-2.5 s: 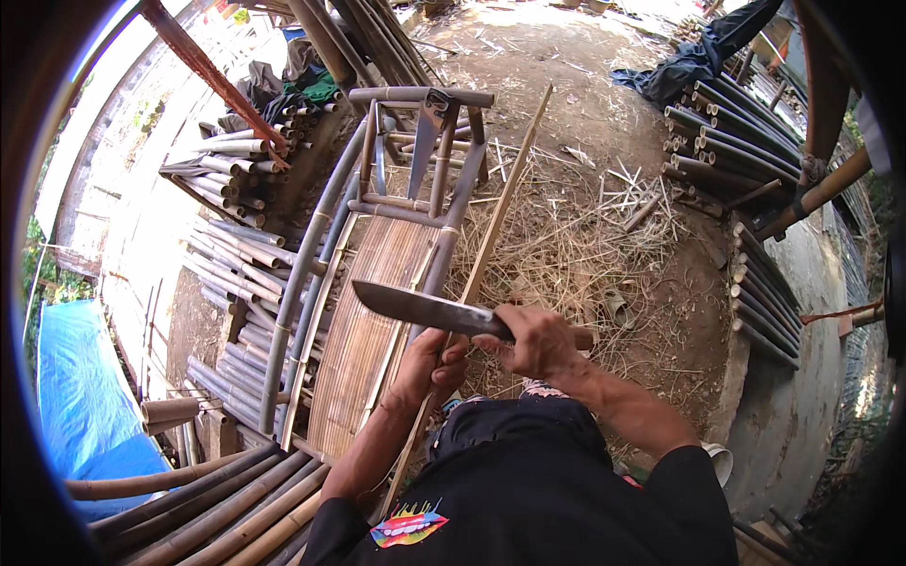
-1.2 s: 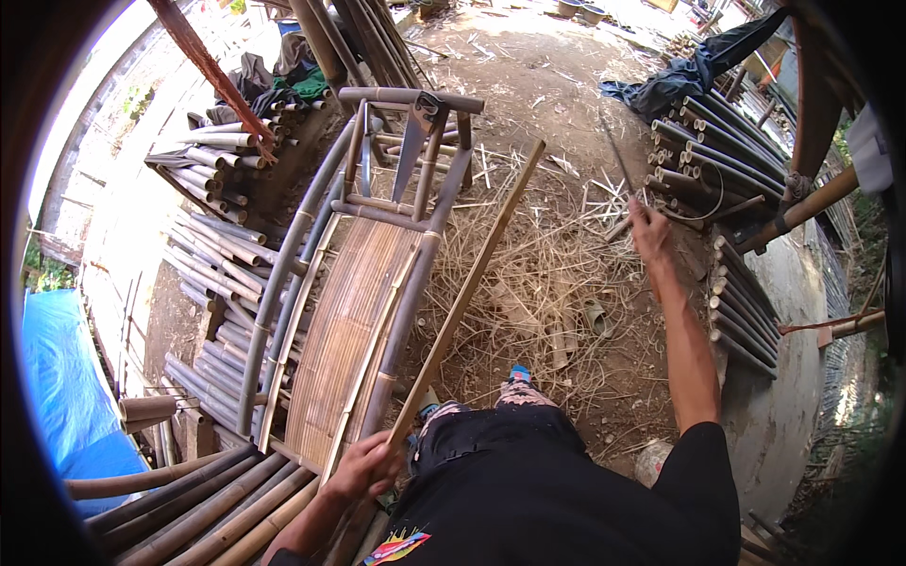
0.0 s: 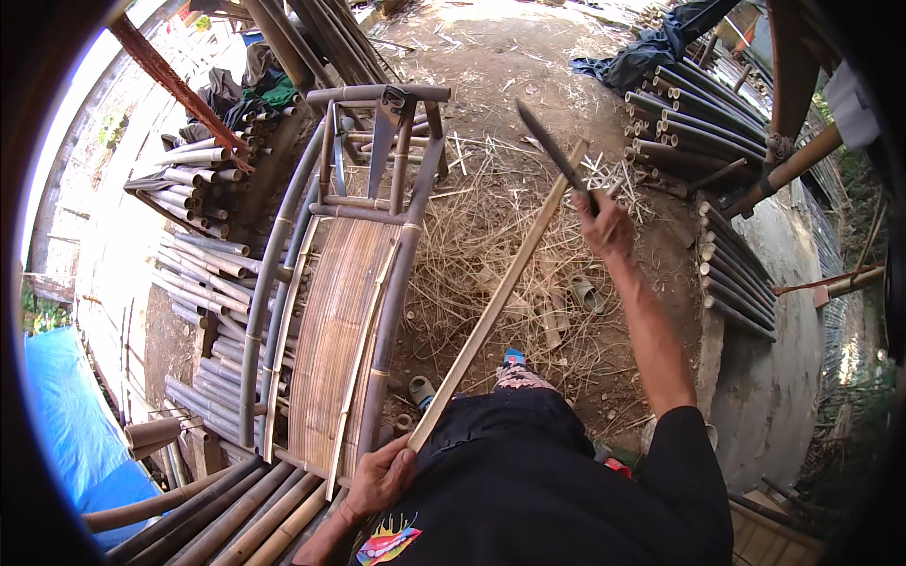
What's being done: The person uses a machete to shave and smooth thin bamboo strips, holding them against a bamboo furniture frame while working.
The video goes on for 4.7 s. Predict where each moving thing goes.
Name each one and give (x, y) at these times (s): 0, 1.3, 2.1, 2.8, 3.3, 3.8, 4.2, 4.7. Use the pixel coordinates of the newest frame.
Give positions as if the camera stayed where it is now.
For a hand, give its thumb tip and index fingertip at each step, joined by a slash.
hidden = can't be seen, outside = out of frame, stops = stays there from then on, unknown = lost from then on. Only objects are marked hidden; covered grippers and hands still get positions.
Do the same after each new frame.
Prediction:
machete: (563, 164) (513, 181) (478, 247) (441, 299) (463, 223) (470, 221) (414, 214) (422, 248)
thin bamboo strip: (484, 325) (476, 273) (475, 268) (460, 269) (440, 281) (437, 294) (418, 299) (420, 283)
left hand: (410, 453)/(418, 438) (436, 350)/(448, 352) (426, 391)/(437, 400) (439, 348)/(452, 356) (407, 436)/(421, 433) (419, 439)/(407, 417) (432, 396)/(438, 387) (439, 395)/(435, 382)
right hand: (571, 204)/(582, 216) (518, 217)/(528, 230) (493, 276)/(515, 265) (466, 322)/(493, 307) (476, 263)/(501, 265) (455, 232)/(450, 246) (433, 239)/(450, 245) (444, 260)/(471, 253)

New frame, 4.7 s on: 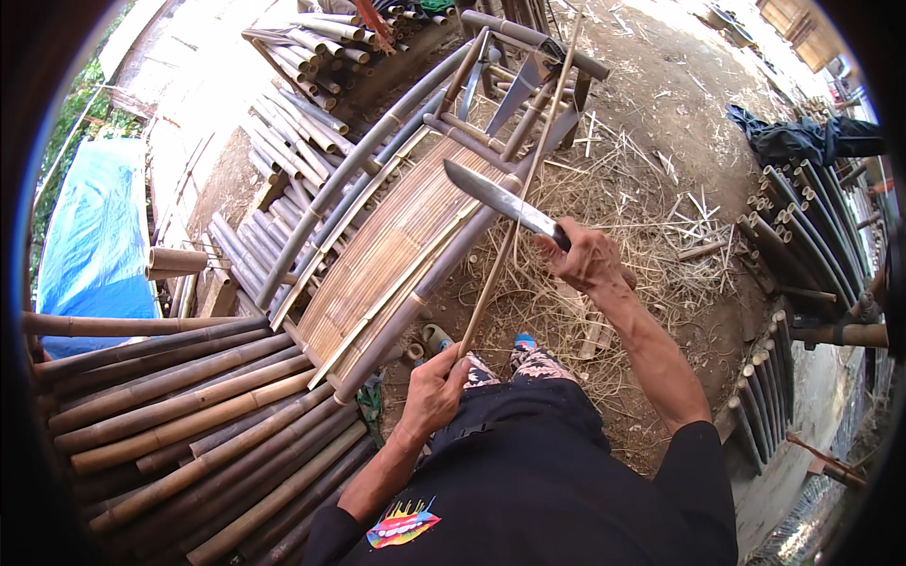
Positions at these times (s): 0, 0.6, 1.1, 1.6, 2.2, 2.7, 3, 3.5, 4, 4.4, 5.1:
machete: (524, 212) (565, 158) (628, 151) (621, 163) (775, 142) (508, 267) (506, 260) (619, 130) (564, 142) (576, 143) (741, 168)
thin bamboo strip: (505, 245) (513, 270) (535, 271) (521, 270) (509, 266) (528, 238) (527, 237) (553, 231) (541, 220) (531, 257) (514, 296)
left hand: (467, 360)/(470, 345) (431, 417)/(435, 405) (404, 434)/(404, 439) (369, 437)/(364, 445) (356, 436)/(353, 446) (502, 284)/(512, 272) (500, 303)/(507, 280) (454, 387)/(476, 370) (514, 270)/(522, 247) (499, 330)/(510, 306) (430, 419)/(439, 398)
right hand: (541, 236)/(567, 241) (576, 199)/(596, 212) (636, 168)/(658, 179) (650, 172)/(666, 179) (760, 156)/(762, 184) (531, 295)/(554, 282) (543, 277)/(555, 277) (636, 181)/(644, 189) (573, 205)/(590, 207) (613, 180)/(628, 188) (724, 160)/(713, 184)

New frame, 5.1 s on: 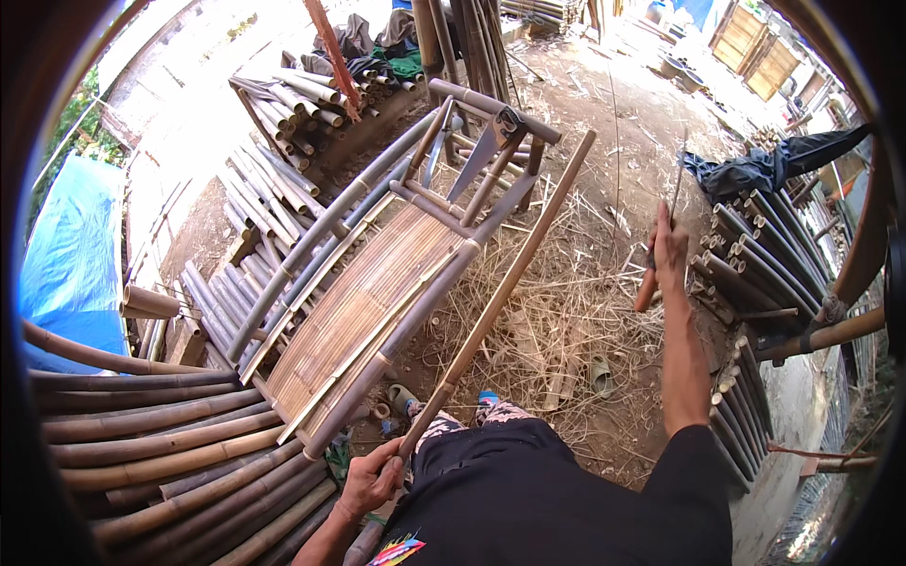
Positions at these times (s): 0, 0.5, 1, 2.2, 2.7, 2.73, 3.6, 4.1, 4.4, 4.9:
machete: (672, 209) (546, 246) (493, 271) (436, 345) (515, 249) (542, 234) (518, 247) (639, 235) (600, 256) (512, 251)
thin bamboo strip: (470, 347) (479, 355) (466, 341) (453, 328) (462, 370) (476, 368) (475, 357) (494, 394) (325, 289) (307, 311)
left hand: (400, 460)/(407, 441) (452, 391)/(463, 390) (459, 362)/(464, 353) (429, 351)/(452, 360) (429, 411)/(453, 402) (427, 428)/(452, 421) (454, 394)/(462, 378) (419, 487)/(429, 470) (307, 382)/(314, 369) (215, 349)/(225, 337)
right hand: (655, 206)/(648, 229) (527, 255)/(524, 271) (502, 307)/(516, 319) (462, 365)/(489, 345) (532, 282)/(548, 289) (551, 269)/(564, 280) (525, 280)/(543, 294) (631, 224)/(628, 250) (594, 262)/(591, 276) (500, 250)/(499, 262)

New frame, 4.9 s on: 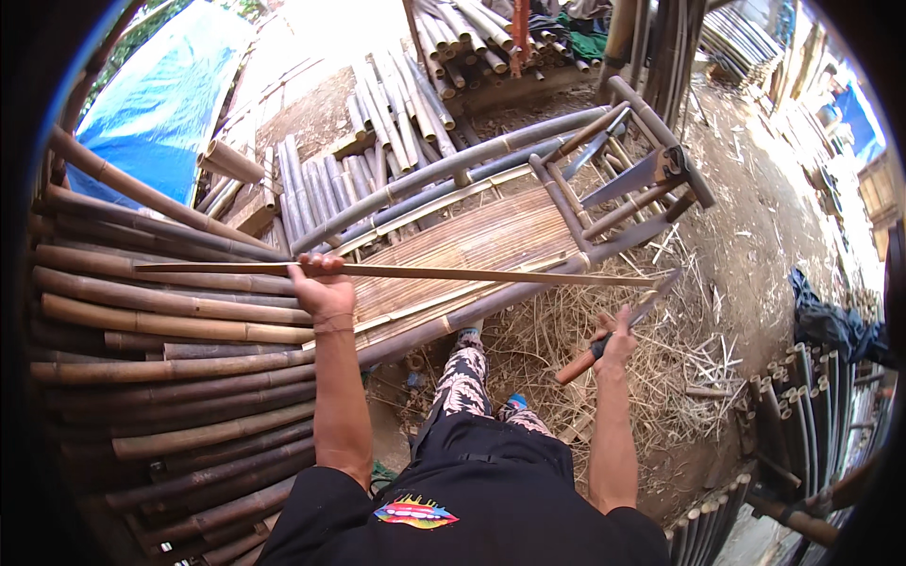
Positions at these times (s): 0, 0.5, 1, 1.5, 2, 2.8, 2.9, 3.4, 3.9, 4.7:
machete: (634, 314) (641, 176) (577, 133) (558, 141) (542, 189) (537, 218) (539, 216) (562, 210) (601, 417) (587, 396)
thin bamboo strip: (411, 273) (457, 256) (445, 247) (441, 228) (465, 217) (472, 228) (471, 231) (442, 239) stops
left hand: (288, 262)/(306, 256) (397, 249)/(401, 252) (390, 241)/(395, 248) (401, 221)/(385, 227) (464, 204)/(452, 219) (469, 223)/(457, 218) (469, 233)/(455, 218) (440, 246)/(422, 234) (445, 239)/(432, 229) (445, 320)/(444, 314)
right hand: (626, 308)/(616, 315) (614, 179)/(617, 192) (556, 135)/(567, 147) (543, 143)/(548, 152) (539, 209)/(546, 192) (537, 233)/(542, 221) (538, 233)/(544, 221) (564, 230)/(572, 217) (596, 428)/(615, 429) (578, 393)/(585, 404)

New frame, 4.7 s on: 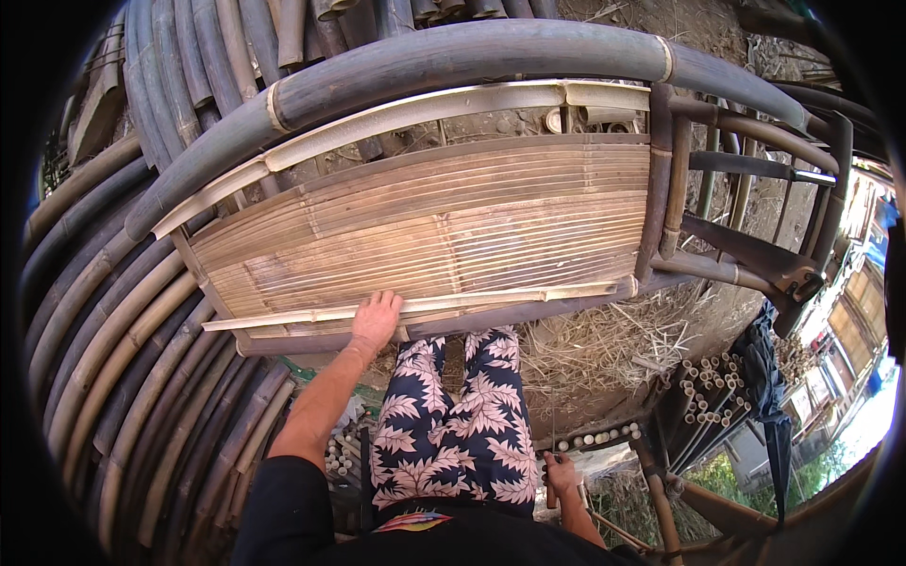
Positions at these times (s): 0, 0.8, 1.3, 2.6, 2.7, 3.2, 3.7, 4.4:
machete: (552, 456) (537, 379) (550, 413) (491, 167) (495, 151) (459, 202) (523, 256) (532, 353)
thin bamboo strip: (418, 163) (418, 163) (418, 163) (363, 201) (354, 218) (324, 294) (373, 291) (382, 274)
pale bamboo strip: (411, 304) (394, 353) (415, 411) (381, 292) stops
wide split bamboo slat: (389, 116) (389, 116) (389, 116) (389, 116) (389, 116) (389, 116) (389, 116) (371, 121)
left hand: (397, 318)/(395, 303) (472, 393)/(457, 374) (398, 455)/(373, 437) (310, 222)/(288, 228) (308, 235)/(287, 240) (279, 312)/(262, 316) (340, 301)/(328, 286) (240, 175)/(267, 178)
right hand: (545, 452)/(547, 457) (537, 420)/(551, 392) (539, 450)/(552, 435) (504, 204)/(505, 190) (509, 196)/(511, 179) (472, 246)/(478, 230) (522, 296)/(531, 284) (517, 390)/(527, 385)

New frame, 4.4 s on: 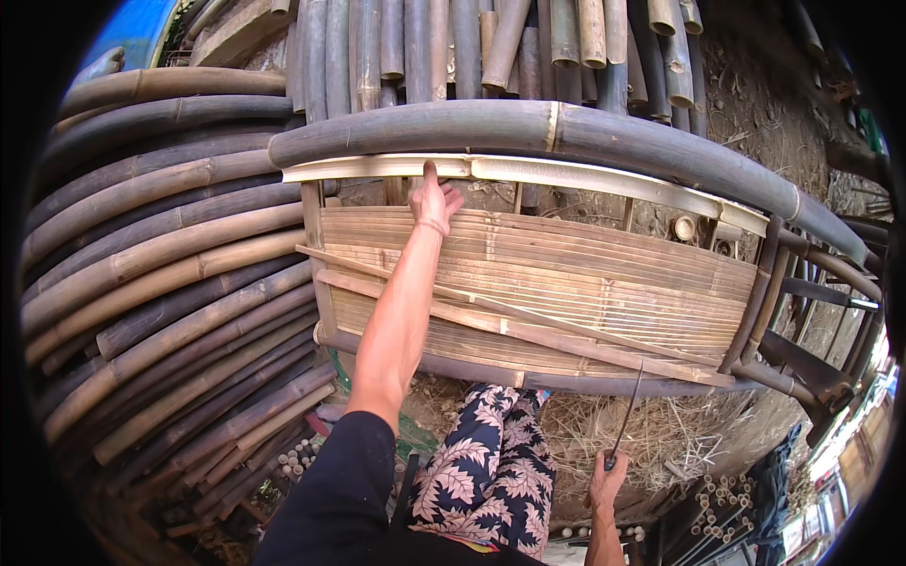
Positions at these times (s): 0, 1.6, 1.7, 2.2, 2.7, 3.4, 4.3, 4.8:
machete: (623, 424) outside outside outside outside outside (595, 557) (618, 550)
wide split bamboo slat: (531, 171) outside outside outside outside outside outside outside
right hand: (599, 456)/(608, 454) outside outside outside outside outside (586, 564)/(591, 553) (602, 555)/(602, 550)

